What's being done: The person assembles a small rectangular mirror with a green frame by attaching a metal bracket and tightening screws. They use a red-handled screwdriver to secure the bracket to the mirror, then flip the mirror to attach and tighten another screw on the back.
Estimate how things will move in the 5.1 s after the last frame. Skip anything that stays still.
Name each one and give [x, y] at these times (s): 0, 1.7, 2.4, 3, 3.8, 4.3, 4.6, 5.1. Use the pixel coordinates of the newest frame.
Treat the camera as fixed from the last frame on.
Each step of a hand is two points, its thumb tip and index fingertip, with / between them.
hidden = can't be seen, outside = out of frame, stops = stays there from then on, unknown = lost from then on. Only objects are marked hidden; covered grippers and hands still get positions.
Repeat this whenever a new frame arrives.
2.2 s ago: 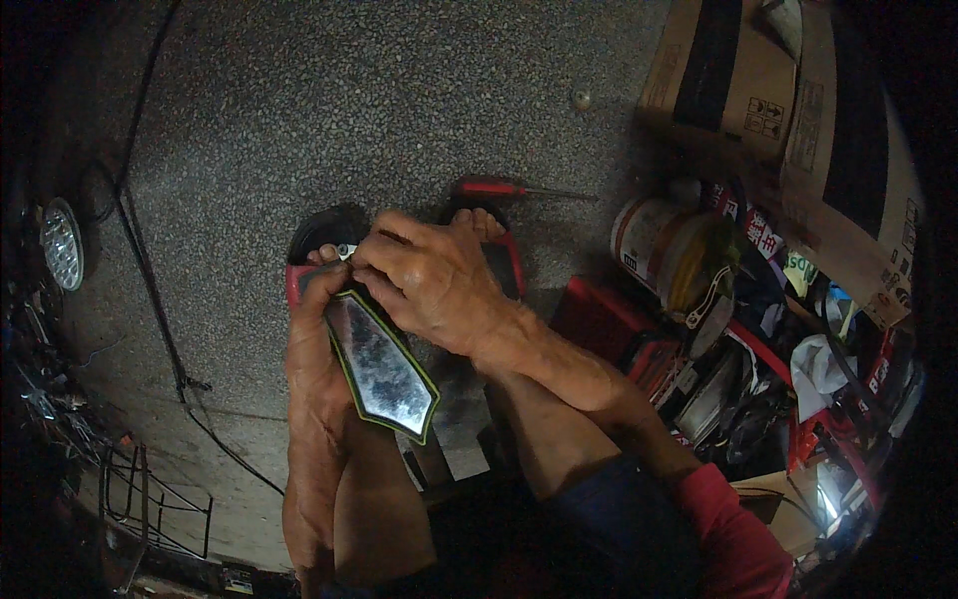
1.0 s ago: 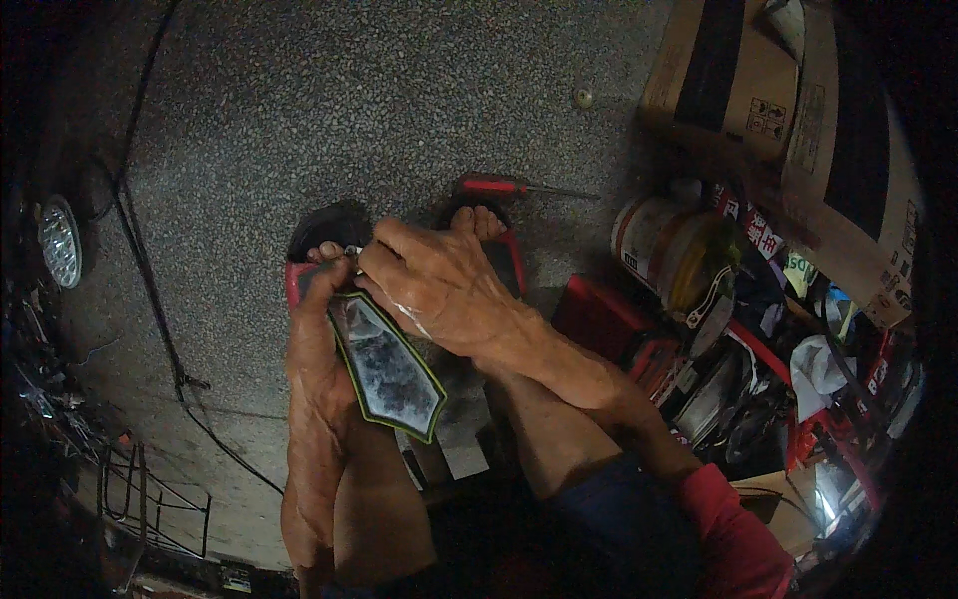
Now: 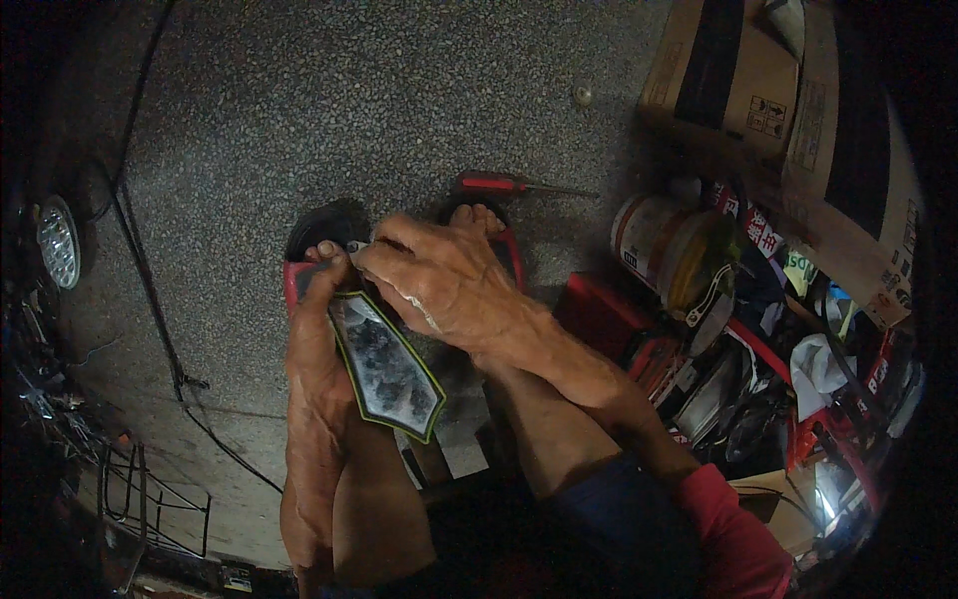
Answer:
red-handled screwdriver: [518, 184] [518, 184] [518, 184] [518, 184] [518, 184] [518, 184] [518, 184] [484, 182]
right hand: [378, 279]/[383, 266] [379, 278]/[395, 266] [391, 274]/[389, 264] [386, 238]/[393, 209] [392, 261]/[392, 238] [384, 273]/[384, 260] [380, 275]/[384, 261] [482, 206]/[487, 174]

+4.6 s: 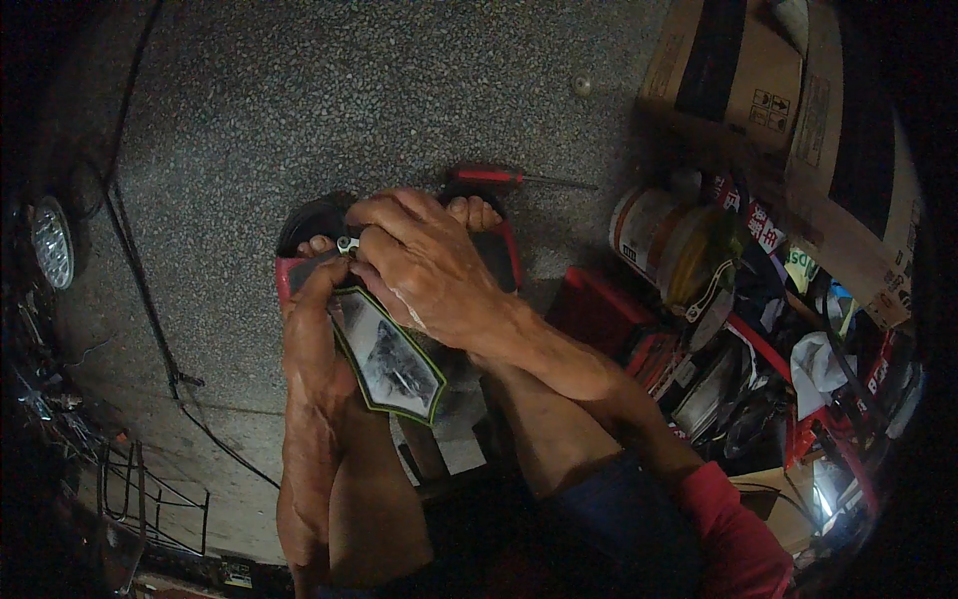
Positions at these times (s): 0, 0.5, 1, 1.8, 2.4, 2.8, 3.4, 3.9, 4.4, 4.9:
green-framed mirror with metal bracket: [385, 353] [371, 353] [424, 595] outside outside outside outside outside outside outside
red-handled screwdriver: [515, 177] [474, 173] [669, 341] hidden hidden hidden hidden hidden hidden hidden
left hand: [340, 265]/[337, 241] [312, 251]/[329, 246] unknown
right hand: [369, 270]/[372, 256] [474, 198]/[480, 165] [520, 177]/[531, 148] unknown

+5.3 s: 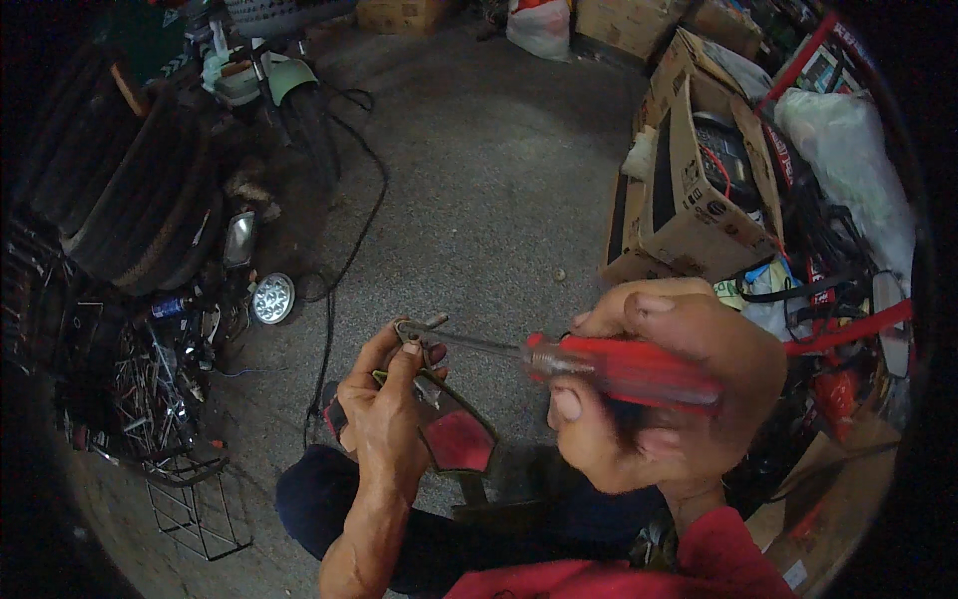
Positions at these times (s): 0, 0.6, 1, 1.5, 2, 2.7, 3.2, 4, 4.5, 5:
green-framed mirror with metal bracket: [449, 422] [457, 426] [455, 424] [457, 424] [462, 427] [456, 429] [460, 430] [458, 431] [461, 433] [469, 431]
red-handled screwdriver: [564, 358] [560, 369] [546, 365] [547, 362] [552, 361] [533, 363] [539, 378] [538, 360] [538, 361] [555, 349]
left hand: [411, 348]/[409, 326] [419, 351]/[413, 329] [416, 350]/[408, 328] [421, 350]/[410, 329] [423, 352]/[415, 330] [416, 355]/[411, 334] [422, 356]/[414, 334] [418, 357]/[412, 334] [422, 355]/[421, 336] [395, 341]/[437, 339]
right hand: [541, 410]/[622, 306] [524, 406]/[599, 342] [504, 441]/[577, 351] [512, 415]/[576, 323] [530, 395]/[591, 308] [496, 423]/[557, 327] [505, 421]/[563, 339] [501, 407]/[541, 304] [498, 404]/[533, 298] [519, 379]/[584, 256]

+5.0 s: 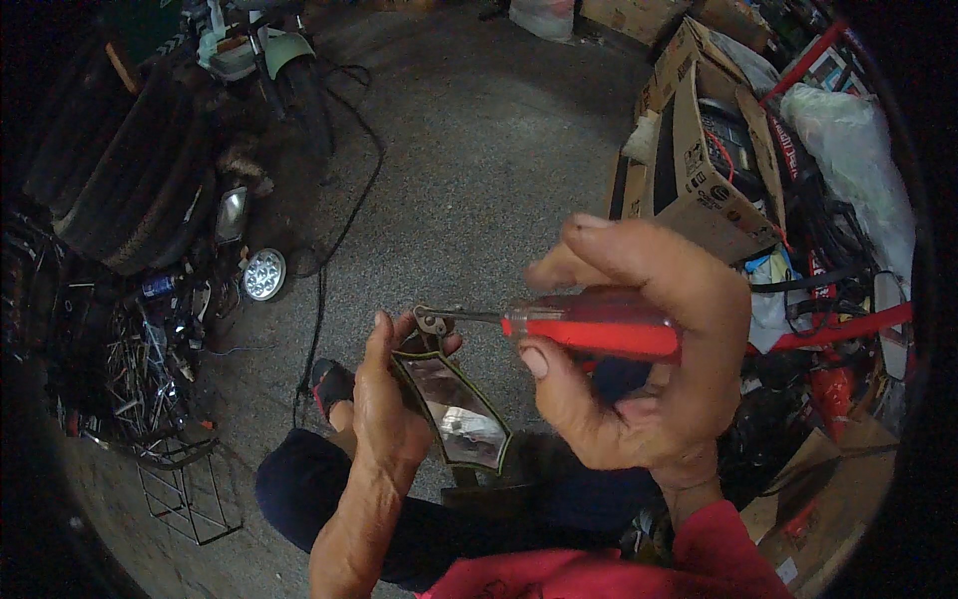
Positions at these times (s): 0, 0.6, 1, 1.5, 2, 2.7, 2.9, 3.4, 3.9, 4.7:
green-framed mirror with metal bracket: [455, 412] [460, 433] [452, 432] [442, 445] [443, 446] [443, 444] [438, 440] [445, 437] [432, 435] [382, 446]
red-handled screwdriver: [546, 320] [583, 305] [623, 321] [606, 358] [598, 358] [608, 346] [588, 356] [551, 400] [517, 388] [487, 432]
left hand: [379, 317]/[423, 316] [426, 360]/[446, 324] [409, 359]/[430, 322] [401, 367]/[414, 317] [400, 373]/[418, 315] [396, 379]/[416, 316] [401, 381]/[405, 313] [408, 380]/[400, 308] [390, 376]/[386, 314] [248, 410]/[261, 344]
right hand: [508, 354]/[580, 216] [540, 316]/[653, 157] [657, 321]/[769, 178] [685, 325]/[775, 176] [667, 332]/[765, 177] [678, 312]/[795, 188] [653, 355]/[779, 217] [590, 437]/[684, 343] [526, 382]/[572, 267] [153, 335]/[119, 276]

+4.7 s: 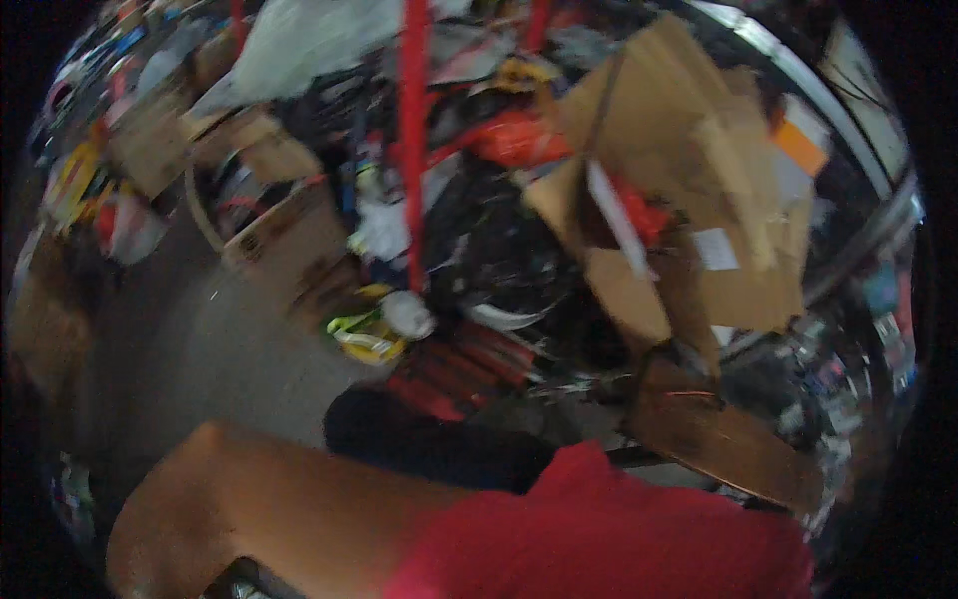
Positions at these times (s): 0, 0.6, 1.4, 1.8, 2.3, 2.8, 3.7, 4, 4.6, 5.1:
green-framed mirror with metal bracket: [278, 566] [274, 587] [292, 589] [300, 591] [292, 588] stops
red-handled screwdriver: [140, 527] [122, 545] [168, 592] outside [176, 584] outside [150, 577] [158, 596] stops
left hand: outside/[205, 575] outside/[191, 550] outside/[219, 539] outside/[224, 549] outside/[217, 546] outside/[217, 541] [201, 590]/[214, 532] [202, 598]/[214, 542] [199, 596]/[213, 543] [202, 589]/[219, 542]

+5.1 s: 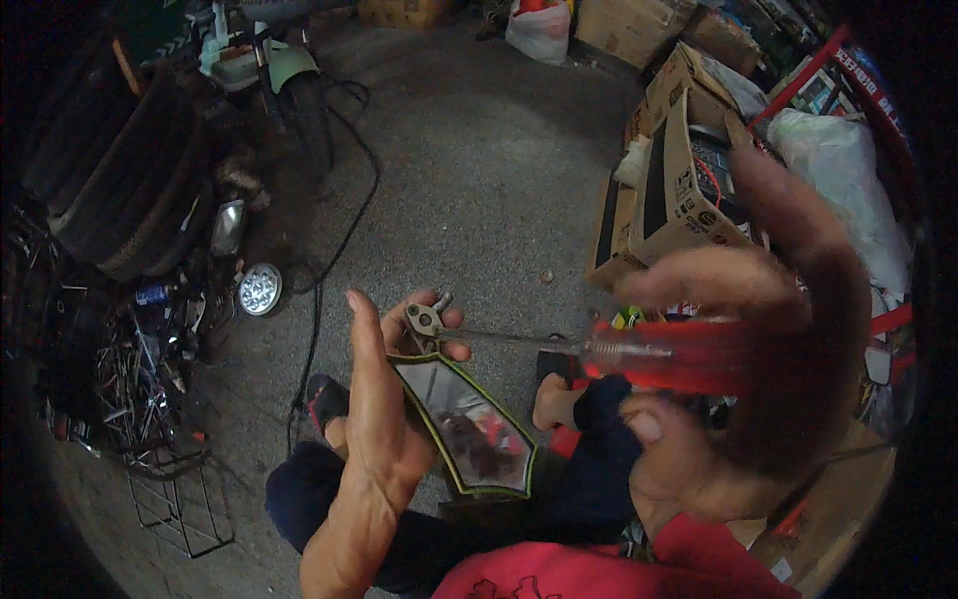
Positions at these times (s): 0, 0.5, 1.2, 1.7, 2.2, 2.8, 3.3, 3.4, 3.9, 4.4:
green-framed mirror with metal bracket: [465, 422] [450, 426] [452, 429] [454, 430] [454, 429] [447, 398] [526, 400] [520, 400] [521, 401] [529, 406]
red-handled screwdriver: [617, 350] [613, 335] [617, 320] [616, 335] [620, 343] [528, 297] hidden hidden hidden hidden
left hand: [347, 296]/[429, 299] [339, 304]/[417, 310] [341, 304]/[420, 310] [342, 302]/[423, 309] [345, 300]/[427, 307] [343, 293]/[409, 281] [503, 296]/[521, 325] [497, 299]/[517, 328] [493, 290]/[526, 318] [490, 287]/[534, 310]
right hand: [607, 380]/[762, 147] [588, 374]/[651, 198] [613, 326]/[701, 180] [609, 342]/[698, 195] [621, 375]/[710, 200] [501, 318]/[514, 243] outside outside outside outside

